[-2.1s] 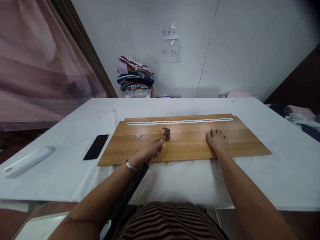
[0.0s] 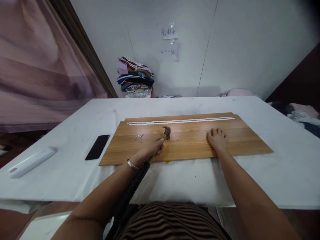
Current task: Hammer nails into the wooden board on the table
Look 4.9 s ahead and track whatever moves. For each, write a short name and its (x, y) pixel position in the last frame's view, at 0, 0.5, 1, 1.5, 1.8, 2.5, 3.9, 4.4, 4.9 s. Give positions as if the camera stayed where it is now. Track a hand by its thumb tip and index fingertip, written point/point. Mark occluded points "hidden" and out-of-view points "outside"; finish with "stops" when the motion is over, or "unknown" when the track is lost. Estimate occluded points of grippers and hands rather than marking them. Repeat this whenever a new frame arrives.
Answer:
claw hammer with yellow and black handle: (148, 165) (147, 165) (147, 165) (147, 164) (148, 165) (147, 164) (184, 153) (206, 158) (197, 161)
left hand: (166, 138)/(165, 142) (166, 137)/(166, 141) (165, 138)/(165, 142) (165, 137)/(164, 140) (166, 138)/(164, 143) (166, 137)/(164, 142) (182, 121)/(184, 128) (162, 137)/(164, 139) (161, 141)/(165, 137)
right hand: (209, 132)/(211, 132) (209, 132)/(211, 132) (209, 132)/(211, 132) (209, 132)/(211, 131) (209, 132)/(211, 131) (209, 132)/(211, 131) (179, 128)/(176, 135) (188, 132)/(182, 133) (178, 146)/(176, 143)

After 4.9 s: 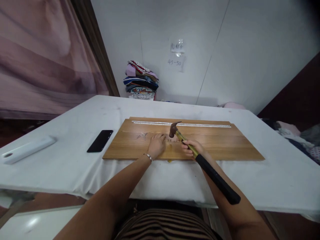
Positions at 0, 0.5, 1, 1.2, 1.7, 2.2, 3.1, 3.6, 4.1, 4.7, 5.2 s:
claw hammer with yellow and black handle: (199, 159) (197, 159) (197, 159) (196, 162) (193, 163) (194, 163) (193, 165) stops
right hand: (183, 144)/(180, 142) (181, 144)/(178, 142) (182, 145)/(178, 142) (180, 148)/(176, 144) (178, 148)/(176, 144) (180, 147)/(176, 142) (179, 149)/(177, 146) stops

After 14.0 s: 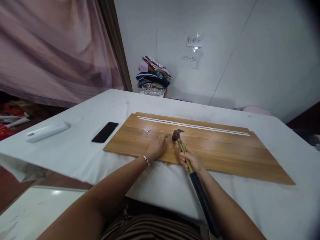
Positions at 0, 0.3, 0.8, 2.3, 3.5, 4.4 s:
left hand: (164, 141)/(167, 138) (164, 142)/(166, 138) (164, 142)/(168, 140) (164, 141)/(167, 139) (165, 142)/(167, 140) (166, 141)/(166, 145)

